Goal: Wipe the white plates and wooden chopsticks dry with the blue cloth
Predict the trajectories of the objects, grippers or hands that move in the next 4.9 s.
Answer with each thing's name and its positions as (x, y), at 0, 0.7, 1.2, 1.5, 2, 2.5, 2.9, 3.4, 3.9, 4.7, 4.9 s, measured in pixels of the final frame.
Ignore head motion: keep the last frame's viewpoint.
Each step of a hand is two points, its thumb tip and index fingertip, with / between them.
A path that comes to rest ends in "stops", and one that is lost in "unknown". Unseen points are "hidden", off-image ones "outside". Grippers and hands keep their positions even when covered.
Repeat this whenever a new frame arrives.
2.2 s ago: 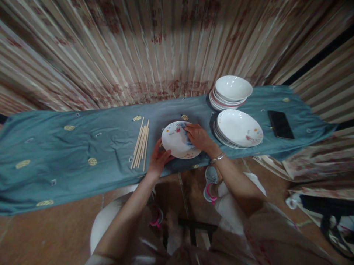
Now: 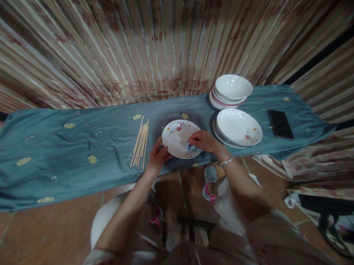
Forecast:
small blue cloth: (191, 146) (173, 137) (167, 142) (163, 134) (176, 124) (191, 132) (193, 144) (176, 144) (183, 133) (180, 138) (175, 137)
right hand: (189, 141)/(191, 147) (178, 144)/(169, 143) (172, 148)/(161, 143) (168, 144)/(161, 131) (179, 131)/(176, 119) (195, 135)/(195, 124) (194, 146)/(194, 141) (182, 150)/(174, 145) (189, 138)/(183, 132) (187, 140)/(179, 134) (179, 141)/(173, 136)

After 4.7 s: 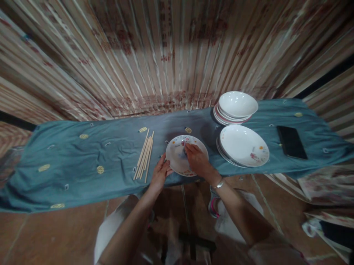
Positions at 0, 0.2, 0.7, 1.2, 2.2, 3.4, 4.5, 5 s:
white plate with floral pattern: (187, 155) (187, 155) (187, 155) (188, 155) (188, 156) (183, 152) (181, 147) (182, 145)
small blue cloth: (183, 152) (179, 151) (176, 159) (164, 150) (192, 147) (190, 146) (187, 156) (172, 164)
left hand: (171, 160)/(167, 152) (171, 160)/(168, 152) (170, 159)/(167, 153) (171, 160)/(167, 153) (171, 161)/(170, 152) (174, 164)/(173, 157) (170, 158)/(165, 146) (168, 155)/(166, 145)
right hand: (190, 155)/(183, 148) (182, 155)/(177, 149) (183, 158)/(172, 154) (170, 154)/(162, 149) (197, 144)/(196, 141) (193, 141)/(192, 135) (195, 156)/(187, 149) (178, 163)/(172, 159)

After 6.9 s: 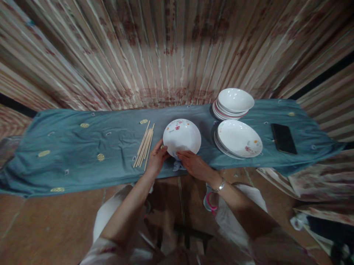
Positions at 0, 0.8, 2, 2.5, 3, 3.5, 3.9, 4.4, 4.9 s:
small blue cloth: (178, 163) (191, 146) (171, 140) (181, 153) (193, 144) (186, 136) (178, 133) (169, 144) (181, 153)
right hand: (183, 161)/(173, 157) (193, 141)/(189, 141) (176, 145)/(167, 142) (186, 156)/(179, 158) (194, 142)/(191, 143) (187, 137)/(184, 131) (178, 136)/(175, 128) (173, 146)/(165, 145) (186, 155)/(179, 158)

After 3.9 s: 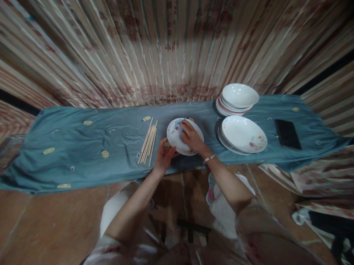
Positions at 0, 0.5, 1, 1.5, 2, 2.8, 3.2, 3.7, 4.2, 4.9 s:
small blue cloth: (181, 130) (172, 140) (185, 149) (192, 138) (182, 136) (185, 153) (195, 154) (195, 148) (215, 127) (178, 126)
left hand: (177, 147)/(169, 139) (176, 147)/(168, 140) (176, 148)/(169, 139) (177, 148)/(169, 138) (176, 148)/(169, 140) (177, 147)/(169, 140) (172, 145)/(166, 135) (180, 153)/(181, 152) (178, 140)/(173, 142) (177, 140)/(173, 139)
right hand: (182, 133)/(178, 124) (177, 142)/(168, 141) (190, 151)/(183, 154) (194, 138)/(189, 140) (185, 138)/(178, 138) (189, 157)/(180, 154) (191, 156)/(186, 154) (191, 153)/(186, 148) (216, 121)/(214, 113) (178, 134)/(172, 119)

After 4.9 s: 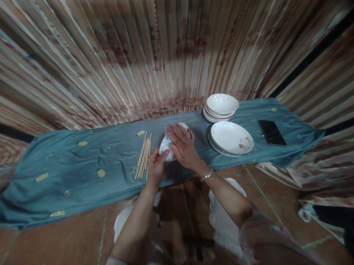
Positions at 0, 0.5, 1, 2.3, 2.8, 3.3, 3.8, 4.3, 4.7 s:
small blue cloth: (170, 138) (188, 141) (185, 147) (168, 138) (172, 136) (185, 140) (186, 141) stops
left hand: (170, 151)/(167, 151) (169, 150)/(166, 152) (168, 151)/(165, 150) (171, 151)/(172, 148) (173, 152)/(173, 150) (173, 155)/(171, 153) (173, 156)/(171, 154) (171, 156)/(170, 152) (175, 158)/(174, 151)
right hand: (171, 145)/(164, 132) (192, 127)/(185, 123) (191, 130)/(183, 135) (164, 157)/(160, 140) (170, 151)/(166, 134) (189, 129)/(183, 120) unknown

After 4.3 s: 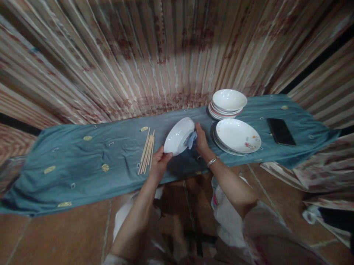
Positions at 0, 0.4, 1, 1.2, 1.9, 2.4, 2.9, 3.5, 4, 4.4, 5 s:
small blue cloth: (191, 139) (192, 139) (192, 139) (191, 139) (185, 136) (167, 136) (183, 137) (188, 143) (187, 144) (189, 141) (190, 140)
left hand: (175, 153)/(173, 149) (178, 155)/(178, 148) (165, 146)/(168, 141) (166, 145)/(167, 140) (166, 144)/(166, 144) (165, 144)/(164, 144) (166, 143)/(165, 144) (165, 143)/(165, 143) (165, 143)/(165, 143) (166, 144)/(166, 144) (168, 146)/(169, 146)
right hand: (198, 123)/(190, 129) (198, 121)/(191, 123) (196, 121)/(190, 119) (195, 122)/(189, 119) (187, 126)/(183, 116) (164, 148)/(158, 134) (185, 128)/(181, 117) (195, 128)/(187, 127) (194, 131)/(187, 130) (195, 127)/(189, 126) (195, 125)/(192, 120)

